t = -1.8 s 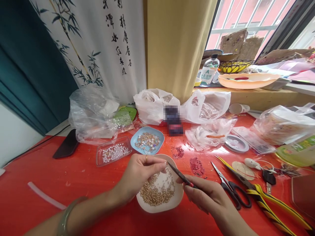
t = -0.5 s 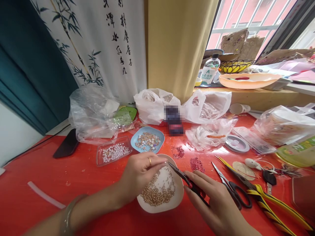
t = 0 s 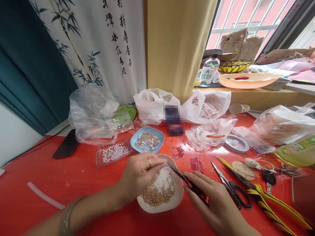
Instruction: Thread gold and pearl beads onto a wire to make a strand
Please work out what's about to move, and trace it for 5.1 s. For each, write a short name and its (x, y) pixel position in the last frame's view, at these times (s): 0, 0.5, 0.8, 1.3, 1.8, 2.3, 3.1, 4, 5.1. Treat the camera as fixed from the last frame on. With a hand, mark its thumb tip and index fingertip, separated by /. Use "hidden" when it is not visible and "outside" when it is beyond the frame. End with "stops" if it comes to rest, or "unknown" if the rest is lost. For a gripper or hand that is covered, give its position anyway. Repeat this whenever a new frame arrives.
black-handled pliers: (187, 182) (188, 181) (188, 182) (188, 184) (186, 186) (184, 186) (185, 185) (192, 163) (196, 163)
pearl and gold bead strand: (163, 167) (162, 168) (163, 169) (162, 172) (164, 171) (162, 176) (163, 177) (155, 170) (169, 196)
left hand: (162, 164)/(169, 162) (161, 162)/(162, 164) (164, 166)/(171, 166) (166, 167)/(171, 167) (165, 169)/(172, 169) (163, 171)/(168, 169) (167, 171)/(166, 172) (157, 153)/(158, 162) (154, 157)/(151, 166)
right hand: (186, 185)/(179, 181) (187, 184)/(179, 183) (187, 186)/(178, 183) (187, 188)/(179, 187) (184, 191)/(180, 194) (183, 192)/(175, 188) (187, 190)/(179, 179) (188, 167)/(193, 157) (164, 179)/(163, 186)

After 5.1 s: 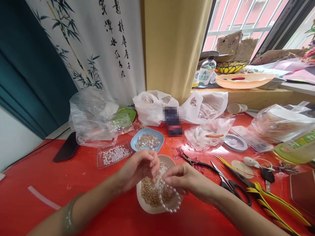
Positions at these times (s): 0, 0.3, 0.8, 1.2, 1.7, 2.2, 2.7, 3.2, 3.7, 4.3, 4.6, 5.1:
pearl and gold bead strand: (169, 195) (162, 177) (162, 174) (165, 177) (165, 177) (165, 176) (165, 175) (165, 174) (161, 175) (161, 174) (161, 174) (161, 178)
left hand: (154, 158)/(151, 166) (151, 174)/(152, 184) (163, 184)/(151, 185) (169, 194)/(173, 183) (164, 190)/(170, 190) (164, 190)/(169, 190) (162, 185)/(166, 187) (164, 183)/(167, 184) (164, 166)/(163, 169) (164, 161)/(164, 165) (165, 163)/(164, 167) (165, 164)/(165, 166)
right hand: (164, 179)/(163, 186) (165, 179)/(166, 183) (173, 181)/(173, 187) (169, 183)/(169, 182) (168, 164)/(168, 167) (157, 143)/(153, 146) (154, 144)/(153, 149) (157, 142)/(154, 144) (172, 153)/(171, 153) (165, 168)/(164, 173) stops

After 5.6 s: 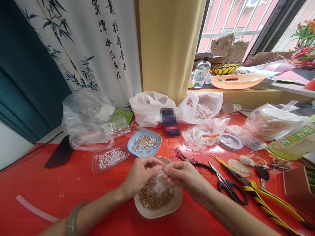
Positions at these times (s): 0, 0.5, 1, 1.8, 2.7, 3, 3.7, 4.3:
left hand: (163, 166)/(165, 166) (165, 167)/(164, 159) (168, 172)/(165, 175) (134, 142)/(136, 144) (131, 138)/(135, 138) (117, 149)/(120, 149) (116, 145)/(116, 149) (121, 145)/(123, 146)
right hand: (164, 168)/(164, 173) (165, 168)/(164, 167) (166, 167)/(168, 172) (168, 161)/(170, 168) (165, 164)/(167, 170) (165, 163)/(168, 170) stops

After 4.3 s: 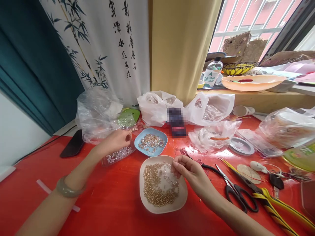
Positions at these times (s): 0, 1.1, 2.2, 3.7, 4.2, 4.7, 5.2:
left hand: (129, 142)/(130, 143) (168, 167)/(169, 166) (172, 170)/(170, 169) (172, 171)/(177, 170) (173, 169)/(177, 170) (174, 169)/(177, 173) (172, 165)/(172, 174)
right hand: (174, 161)/(174, 168) (169, 171)/(173, 174) (171, 172)/(169, 164) (175, 164)/(177, 171) stops

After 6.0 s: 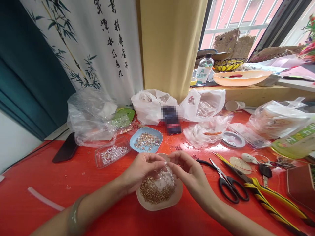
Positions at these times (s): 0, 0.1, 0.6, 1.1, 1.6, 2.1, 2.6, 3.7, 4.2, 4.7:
left hand: (167, 162)/(165, 166) (167, 163)/(165, 166) (167, 162)/(166, 169) (168, 166)/(169, 168) (166, 162)/(163, 164) (160, 157)/(157, 157) (162, 160)/(162, 158) (166, 162)/(163, 160) (166, 164)/(163, 162) (167, 169)/(166, 169)
right hand: (169, 162)/(168, 162) (168, 164)/(165, 161) (169, 166)/(162, 166) (171, 167)/(163, 166) (173, 165)/(169, 167) (172, 167)/(170, 172) (174, 167)/(170, 172) (174, 165)/(172, 172) (173, 166)/(170, 173) (172, 170)/(168, 174)

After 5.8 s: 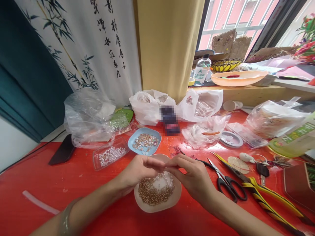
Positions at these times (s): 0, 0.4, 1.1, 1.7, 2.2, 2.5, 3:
left hand: (159, 176)/(167, 167) (162, 170)/(163, 168) (162, 167)/(164, 164) (159, 163)/(158, 154) (159, 174)/(162, 162) (159, 180)/(161, 169) (161, 178)/(160, 180)
right hand: (168, 166)/(165, 168) (165, 171)/(165, 169) (164, 172)/(162, 175) (163, 171)/(167, 171) (161, 177)/(160, 178) (163, 178)/(159, 181) (165, 176)/(161, 180)

